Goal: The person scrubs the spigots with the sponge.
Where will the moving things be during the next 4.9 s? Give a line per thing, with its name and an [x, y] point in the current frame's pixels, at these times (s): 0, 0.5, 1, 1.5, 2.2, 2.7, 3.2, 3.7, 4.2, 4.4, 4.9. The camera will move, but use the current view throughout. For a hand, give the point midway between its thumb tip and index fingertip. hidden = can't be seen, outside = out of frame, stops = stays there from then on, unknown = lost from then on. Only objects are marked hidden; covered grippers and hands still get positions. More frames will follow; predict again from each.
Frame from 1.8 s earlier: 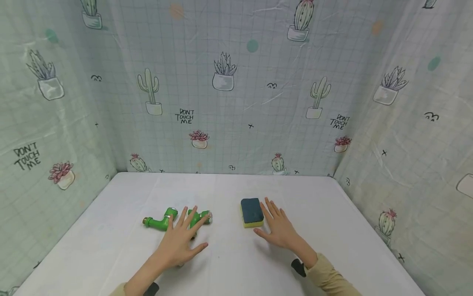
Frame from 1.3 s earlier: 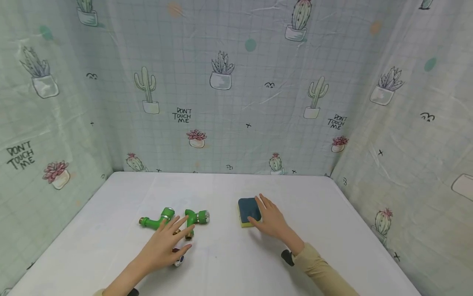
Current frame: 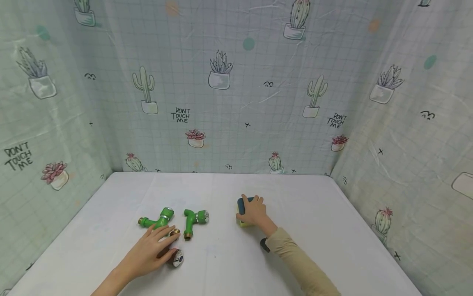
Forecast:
blue and yellow sponge: [247, 210] [247, 213] [252, 214] [253, 222] [258, 224] [256, 222] [255, 221] [255, 223] [256, 222] [255, 221] [247, 216]
green spigot: [192, 219] [192, 219] [192, 219] [192, 219] [192, 219] [192, 219] [192, 218] [194, 218] [195, 217] [197, 215] [216, 210]
left hand: [175, 244] [174, 244] [174, 250] [176, 251] [193, 229] [194, 228] [197, 228] [201, 230] [200, 231] [203, 229] [220, 219]
right hand: [237, 203] [240, 207] [247, 213] [247, 220] [251, 223] [249, 221] [248, 221] [249, 221] [249, 221] [249, 221] [240, 213]

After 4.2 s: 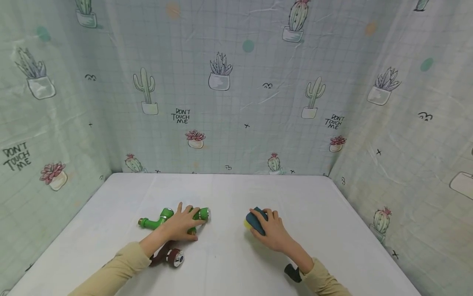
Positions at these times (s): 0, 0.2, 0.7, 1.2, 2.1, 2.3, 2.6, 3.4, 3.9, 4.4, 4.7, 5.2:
blue and yellow sponge: [256, 221] [255, 221] [247, 215] [243, 217] [246, 212] [241, 220] [240, 222] [239, 221] [251, 200] [239, 218] [248, 208] [240, 210]
green spigot: [195, 217] [198, 215] [217, 209] [227, 221] [231, 224] [227, 220] [226, 222] [224, 220] [226, 220] [222, 220] [227, 217] [227, 217]
left hand: [200, 231] [203, 229] [220, 219] [218, 211] [222, 216] [216, 211] [218, 212] [217, 211] [215, 212] [214, 208] [216, 210] [219, 209]
right hand: [249, 221] [249, 220] [240, 213] [236, 215] [238, 213] [234, 224] [233, 228] [232, 226] [243, 206] [235, 227] [242, 215] [232, 213]

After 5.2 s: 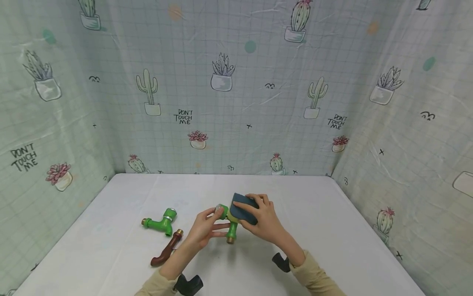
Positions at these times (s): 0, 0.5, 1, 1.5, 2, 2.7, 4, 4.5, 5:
blue and yellow sponge: [243, 210] [249, 199] [256, 196] [247, 213] [246, 220] [249, 208] [247, 199] [247, 204] [243, 212]
green spigot: [230, 217] [233, 216] [230, 212] [224, 210] [223, 205] [230, 210] [234, 216] [235, 216] [228, 219]
left hand: [222, 209] [224, 210] [220, 207] [211, 203] [209, 199] [217, 203] [223, 210] [223, 216] [227, 225]
right hand: [235, 213] [241, 201] [248, 198] [243, 219] [242, 227] [243, 214] [242, 200] [241, 205] [237, 214]

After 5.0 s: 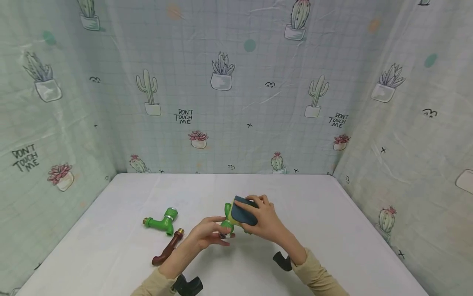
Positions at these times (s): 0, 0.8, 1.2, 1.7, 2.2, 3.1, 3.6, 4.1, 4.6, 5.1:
blue and yellow sponge: [243, 211] [254, 207] [255, 221] [254, 211] [258, 210] [259, 210] [253, 212] [256, 202] [247, 204] [246, 205]
green spigot: [228, 218] [224, 211] [219, 207] [220, 211] [221, 212] [221, 210] [228, 221] [233, 229] [240, 235] [243, 237]
left hand: [227, 224] [220, 220] [216, 217] [217, 219] [216, 219] [217, 217] [229, 222] [233, 226] [233, 228] [236, 232]
right hand: [237, 214] [247, 209] [248, 225] [247, 216] [251, 216] [252, 216] [249, 219] [252, 209] [242, 208] [242, 206]

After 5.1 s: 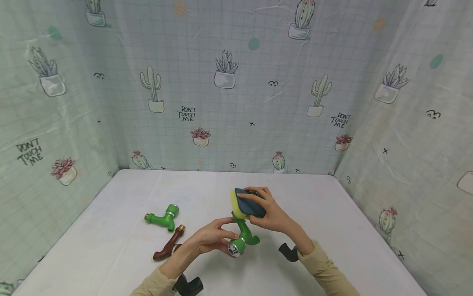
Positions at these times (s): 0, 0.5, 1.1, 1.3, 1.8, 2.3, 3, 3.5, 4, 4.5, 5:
blue and yellow sponge: [248, 203] [247, 203] [247, 202] [248, 210] [245, 207] [257, 211] [253, 206] [248, 205] [252, 205] [254, 205] [247, 203]
green spigot: [245, 235] [243, 231] [241, 227] [235, 223] [234, 221] [233, 220] [234, 219] [235, 218] [235, 217] [233, 216] [237, 223]
left hand: [238, 230] [235, 227] [235, 225] [231, 220] [229, 217] [225, 219] [229, 222] [229, 221] [229, 215] [225, 213] [232, 220]
right hand: [244, 205] [242, 205] [241, 204] [242, 212] [239, 210] [250, 213] [246, 207] [241, 206] [244, 208] [247, 205] [240, 207]

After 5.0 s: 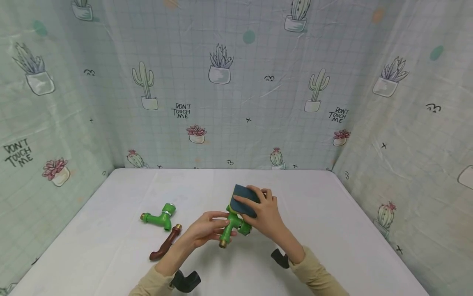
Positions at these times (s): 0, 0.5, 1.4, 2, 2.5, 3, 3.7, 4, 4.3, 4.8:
blue and yellow sponge: [244, 201] [249, 196] [251, 206] [242, 200] [258, 207] [251, 210] [258, 206] [258, 207] [256, 209] [259, 213]
green spigot: [234, 222] [231, 220] [232, 216] [230, 216] [221, 210] [221, 213] [221, 213] [226, 212] [224, 213] [224, 216]
left hand: [229, 219] [226, 217] [225, 207] [225, 205] [213, 202] [215, 205] [214, 207] [217, 206] [217, 206] [222, 208]
right hand: [237, 206] [240, 201] [245, 208] [235, 201] [252, 213] [248, 220] [254, 217] [253, 216] [252, 218] [254, 223]

